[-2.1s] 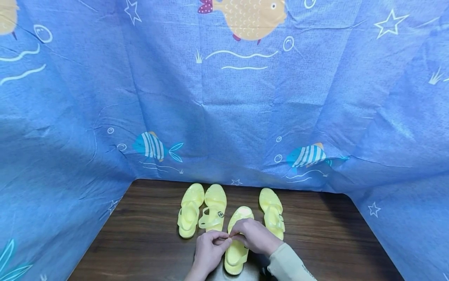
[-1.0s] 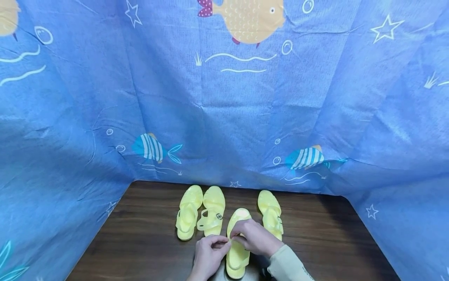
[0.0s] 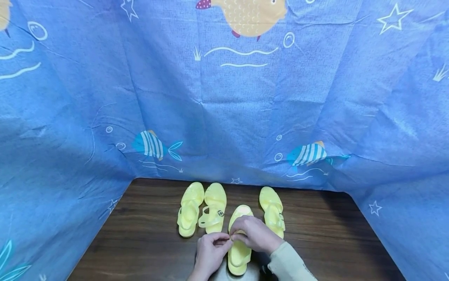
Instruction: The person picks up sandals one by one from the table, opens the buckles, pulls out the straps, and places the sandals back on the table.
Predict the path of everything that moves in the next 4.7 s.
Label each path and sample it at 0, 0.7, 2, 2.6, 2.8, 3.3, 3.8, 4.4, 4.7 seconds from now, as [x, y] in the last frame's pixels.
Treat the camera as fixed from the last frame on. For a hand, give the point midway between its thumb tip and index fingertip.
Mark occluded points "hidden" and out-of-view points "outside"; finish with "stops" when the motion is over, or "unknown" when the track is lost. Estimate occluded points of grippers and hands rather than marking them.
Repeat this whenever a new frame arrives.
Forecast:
right hand: [231, 241] [234, 239] [236, 238] [232, 243] [234, 243] [240, 234] [233, 244] [230, 248] [229, 243]

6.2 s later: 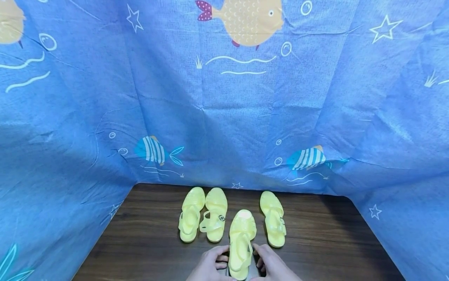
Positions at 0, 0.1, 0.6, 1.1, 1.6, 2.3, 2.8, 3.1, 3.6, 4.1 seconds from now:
yellow sandal: [242, 245] [242, 245] [242, 245] [243, 243] [244, 236] [243, 225] [242, 221] [242, 218] stops
left hand: [233, 265] [233, 266] [234, 266] [237, 265] [239, 256] [238, 244] [238, 239] [238, 237] stops
right hand: [251, 263] [248, 265] [244, 264] [244, 263] [245, 254] [248, 244] [249, 239] [249, 237] stops

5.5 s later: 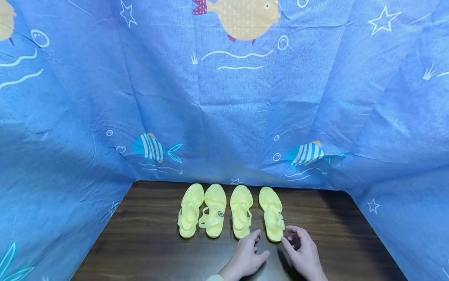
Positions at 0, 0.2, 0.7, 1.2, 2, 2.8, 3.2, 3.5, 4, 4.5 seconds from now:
yellow sandal: [272, 215] [272, 215] [272, 214] [271, 221] [267, 238] [267, 246] stops
left hand: [266, 244] [266, 239] [272, 230] [271, 239] [265, 260] [261, 267] [258, 258] [279, 250] [278, 259] [275, 256]
right hand: [284, 236] [284, 234] [280, 231] [278, 239] [275, 261] [276, 270] [280, 266] [281, 265] [281, 269] [282, 270]

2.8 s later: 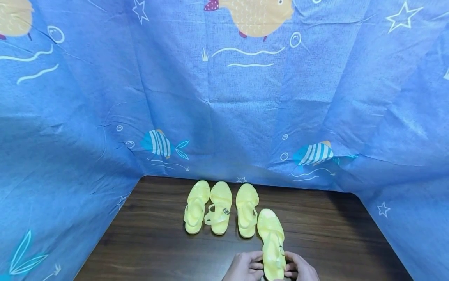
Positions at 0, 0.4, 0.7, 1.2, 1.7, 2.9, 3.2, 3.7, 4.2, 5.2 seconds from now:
left hand: [266, 266] [263, 258] [285, 251] [283, 259] [280, 256] [284, 261] stops

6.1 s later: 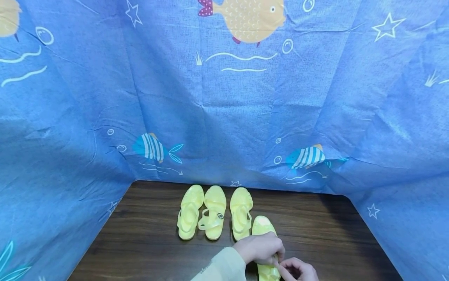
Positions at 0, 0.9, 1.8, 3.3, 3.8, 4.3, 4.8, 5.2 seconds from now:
left hand: [279, 269] [281, 261] [283, 259] [276, 257] [277, 256] [273, 251] [276, 256] [277, 256]
right hand: [281, 271] [279, 263] [278, 264] [276, 261] stops

